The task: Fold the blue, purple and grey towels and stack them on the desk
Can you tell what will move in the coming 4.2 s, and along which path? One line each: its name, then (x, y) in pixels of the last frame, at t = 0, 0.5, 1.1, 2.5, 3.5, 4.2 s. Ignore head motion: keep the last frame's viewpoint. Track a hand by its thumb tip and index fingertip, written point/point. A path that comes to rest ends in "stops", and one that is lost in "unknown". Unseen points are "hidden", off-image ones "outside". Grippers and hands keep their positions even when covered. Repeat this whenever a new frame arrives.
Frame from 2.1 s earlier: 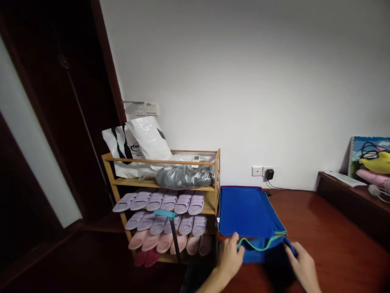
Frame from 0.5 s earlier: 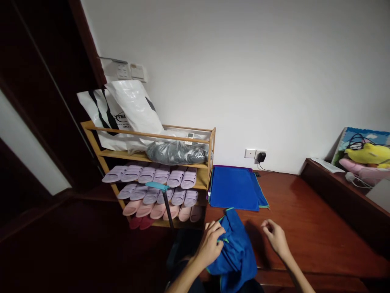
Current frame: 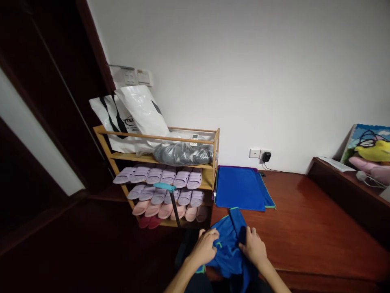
blue towel with green trim: (232, 247) (232, 250) (252, 248) hidden (270, 239) (265, 240)
left hand: (214, 251)/(223, 242) (222, 242)/(219, 223) (234, 236)/(237, 231) unknown
right hand: (242, 243)/(245, 229) (248, 245)/(248, 231) (268, 232)/(263, 236) (297, 228)/(297, 220) (251, 232)/(250, 220) (323, 247)/(324, 238)

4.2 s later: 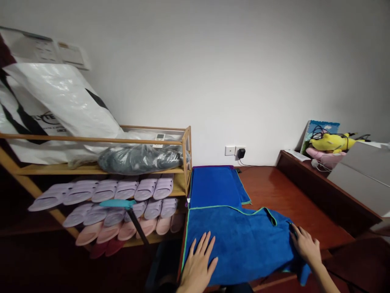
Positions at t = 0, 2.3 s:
blue towel with green trim: (244, 243) (318, 231)
stack of folded towels, blue on top: (216, 187) (227, 244)
right hand: (293, 235)/(293, 226) (255, 263)/(258, 260)

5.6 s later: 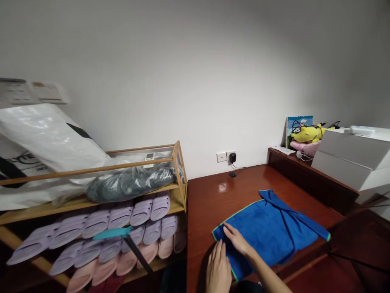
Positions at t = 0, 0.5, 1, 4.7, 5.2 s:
blue towel with green trim: (268, 232) (255, 240) (244, 240) (246, 226) (246, 226)
left hand: (224, 257)/(225, 244) (217, 249)/(213, 231) (206, 243)/(203, 227) (208, 275)/(206, 253) (208, 244)/(206, 227)
right hand: (225, 229)/(224, 223) (281, 233)/(279, 223) (270, 224)/(270, 216) (280, 224)/(280, 215) (269, 214)/(271, 204)

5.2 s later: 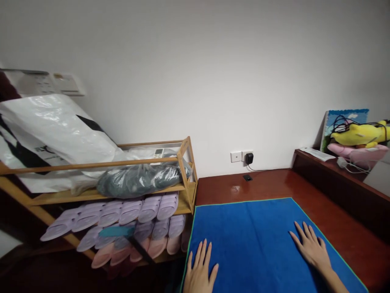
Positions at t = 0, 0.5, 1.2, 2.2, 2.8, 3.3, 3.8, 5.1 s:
left hand: (214, 263)/(212, 242) (210, 272)/(210, 249) outside/(211, 268) outside/(210, 277) outside/(210, 280) outside/(209, 284) outside/(209, 281) (236, 201)/(236, 201)
right hand: (293, 237)/(297, 223) (310, 250)/(308, 231) (313, 285)/(308, 258) outside/(289, 289) outside/(283, 285) (282, 281)/(283, 278) (279, 276)/(279, 264) unknown

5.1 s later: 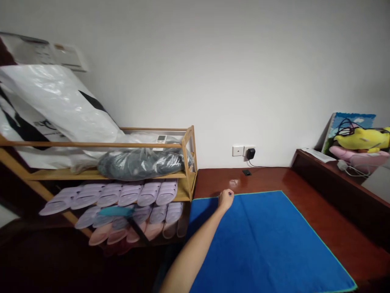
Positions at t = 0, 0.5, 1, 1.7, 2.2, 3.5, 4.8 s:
blue towel with green trim: (253, 236) (252, 232) (252, 248) (232, 259) (230, 283) outside (228, 249)
left hand: (235, 193)/(234, 193) (244, 194)/(241, 191) (209, 177)/(207, 181) (139, 182)/(142, 178) (147, 184)/(148, 189) (125, 257)/(134, 227) (206, 216)/(205, 204)

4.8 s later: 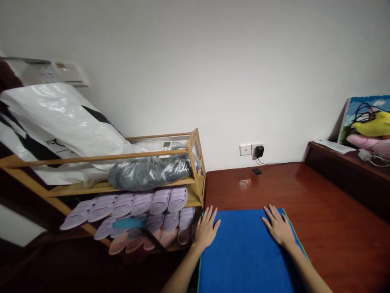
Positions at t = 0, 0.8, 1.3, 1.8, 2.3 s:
left hand: (220, 220)/(218, 208) (232, 238)/(229, 220) (236, 254)/(233, 232) (234, 267)/(232, 243) (234, 254)/(233, 233)
right hand: (262, 220)/(264, 207) (277, 234)/(275, 218) (281, 263)/(277, 239) (285, 270)/(287, 245) (267, 252)/(268, 231)

